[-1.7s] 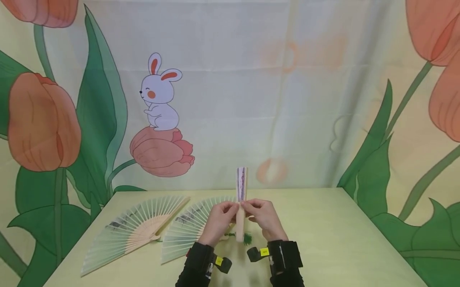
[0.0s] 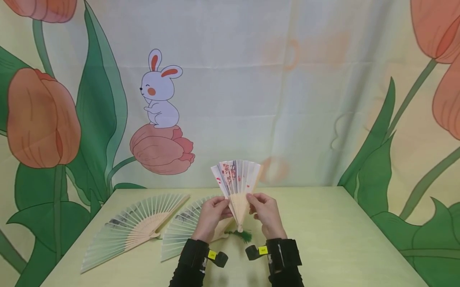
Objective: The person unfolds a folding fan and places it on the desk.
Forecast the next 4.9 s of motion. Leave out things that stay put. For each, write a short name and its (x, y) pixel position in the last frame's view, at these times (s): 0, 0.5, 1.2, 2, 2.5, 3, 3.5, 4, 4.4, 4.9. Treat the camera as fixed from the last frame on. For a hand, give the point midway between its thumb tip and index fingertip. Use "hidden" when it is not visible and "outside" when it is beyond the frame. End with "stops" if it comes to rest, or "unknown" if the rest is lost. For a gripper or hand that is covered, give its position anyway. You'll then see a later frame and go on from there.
white floral folding fan: (237, 191) (237, 189) (238, 188) (237, 186) (237, 184) (238, 183) (238, 182) (240, 181) stops
left hand: (230, 198) (227, 196) (225, 194) (223, 193) stops
right hand: (246, 195) (248, 193) (250, 192) (253, 193) (254, 192) (256, 192) (257, 192) (260, 191) (261, 191) (264, 190)

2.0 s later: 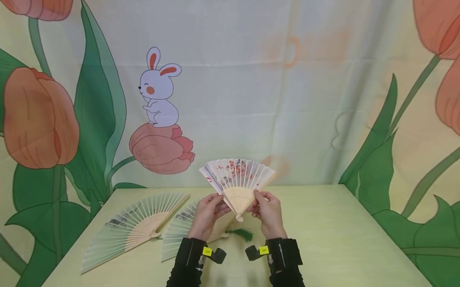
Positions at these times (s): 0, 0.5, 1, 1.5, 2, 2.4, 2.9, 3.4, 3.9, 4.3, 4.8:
white floral folding fan: (238, 185) (238, 183) (239, 182) (239, 182) (240, 181) (241, 179) (243, 179) (244, 179) (247, 179) stops
right hand: (254, 192) (255, 191) (257, 191) (258, 191) (260, 190) (262, 190) (265, 189) (267, 189) (271, 189) (272, 190) (275, 191)

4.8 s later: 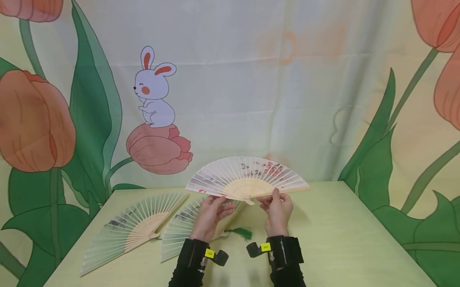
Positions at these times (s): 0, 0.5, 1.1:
white floral folding fan: (247, 177) (260, 187) (276, 205)
left hand: (225, 192) (240, 203) (268, 225)
right hand: (273, 189) (287, 193) (302, 198)

